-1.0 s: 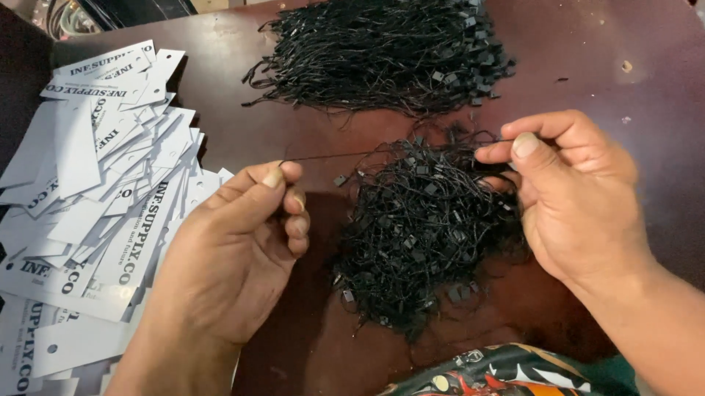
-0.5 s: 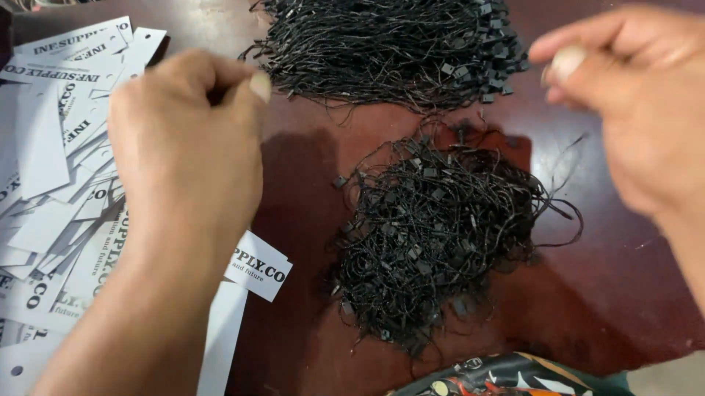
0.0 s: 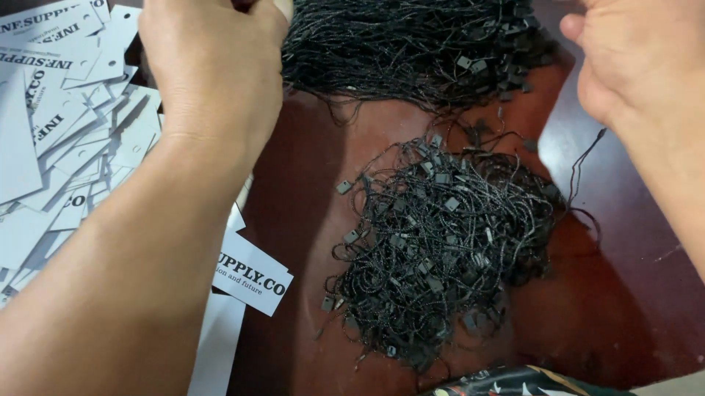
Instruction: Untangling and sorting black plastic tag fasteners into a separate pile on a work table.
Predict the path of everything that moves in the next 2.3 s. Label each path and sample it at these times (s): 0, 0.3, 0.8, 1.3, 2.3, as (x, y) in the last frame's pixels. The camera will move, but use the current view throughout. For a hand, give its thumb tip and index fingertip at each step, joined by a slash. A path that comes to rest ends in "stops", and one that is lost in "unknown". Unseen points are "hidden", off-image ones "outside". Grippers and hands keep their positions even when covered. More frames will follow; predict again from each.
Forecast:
left hand: (265, 4)/(229, 28) (268, 9)/(240, 21) (282, 16)/(263, 42) (296, 40)/(291, 20) (451, 209)/(433, 203)

